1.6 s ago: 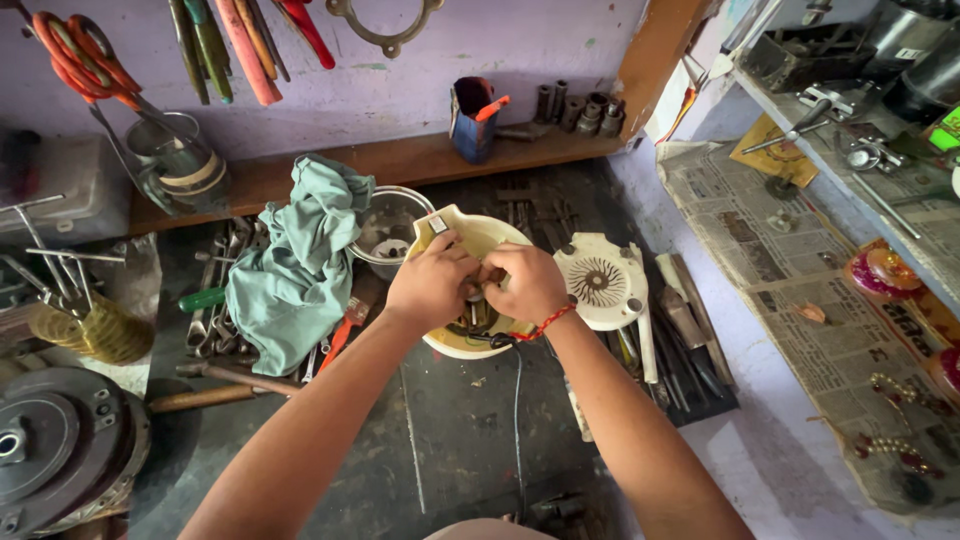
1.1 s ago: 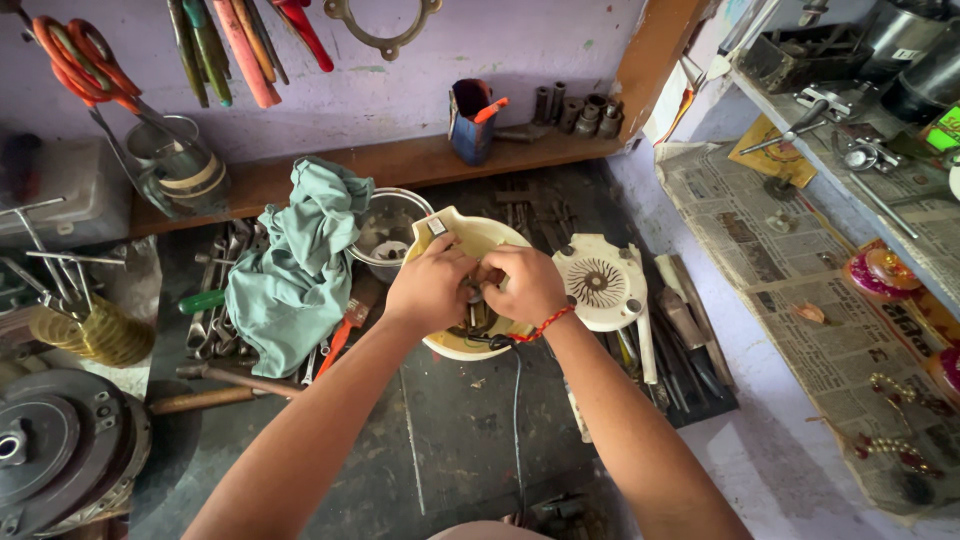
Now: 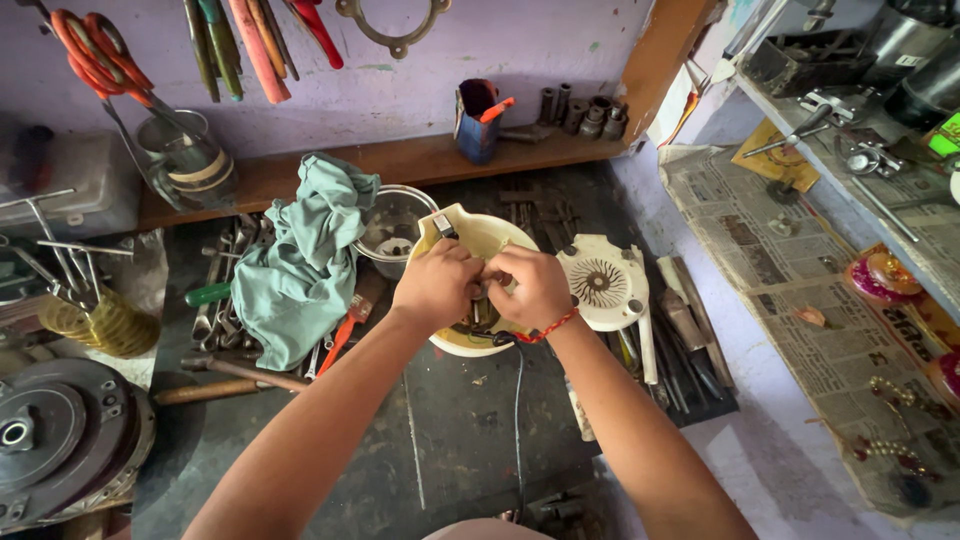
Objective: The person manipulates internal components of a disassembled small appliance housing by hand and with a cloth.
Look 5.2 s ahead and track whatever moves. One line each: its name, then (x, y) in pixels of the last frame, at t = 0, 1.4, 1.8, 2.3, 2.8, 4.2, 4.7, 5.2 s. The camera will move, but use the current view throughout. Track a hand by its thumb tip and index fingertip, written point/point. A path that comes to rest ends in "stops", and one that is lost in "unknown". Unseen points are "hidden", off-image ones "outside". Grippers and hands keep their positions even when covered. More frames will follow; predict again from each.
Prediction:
left hand: (475, 290)/(473, 279) (464, 293)/(467, 274) (466, 308)/(465, 280) (471, 292)/(476, 281) (435, 258)/(441, 222) (423, 221)/(421, 224) stops
right hand: (491, 282)/(489, 277) (489, 295)/(483, 269) (496, 304)/(483, 265) (497, 280)/(481, 261) (506, 253)/(505, 246) (443, 252)/(455, 243) (446, 247)/(450, 244) (433, 226)/(443, 238)

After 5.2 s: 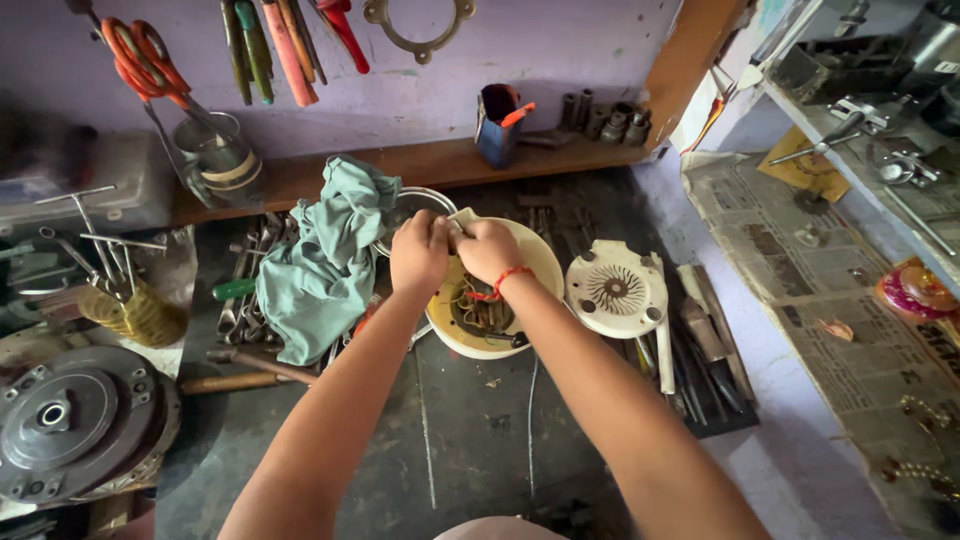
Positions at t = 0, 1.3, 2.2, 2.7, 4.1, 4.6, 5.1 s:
left hand: (441, 219)/(438, 226) (446, 210)/(452, 216) stops
right hand: (451, 227)/(461, 239) (466, 224)/(462, 234) (459, 246)/(466, 251) (460, 222)/(457, 243) (455, 221)/(460, 236) (459, 238)/(472, 237) (454, 224)/(465, 232)

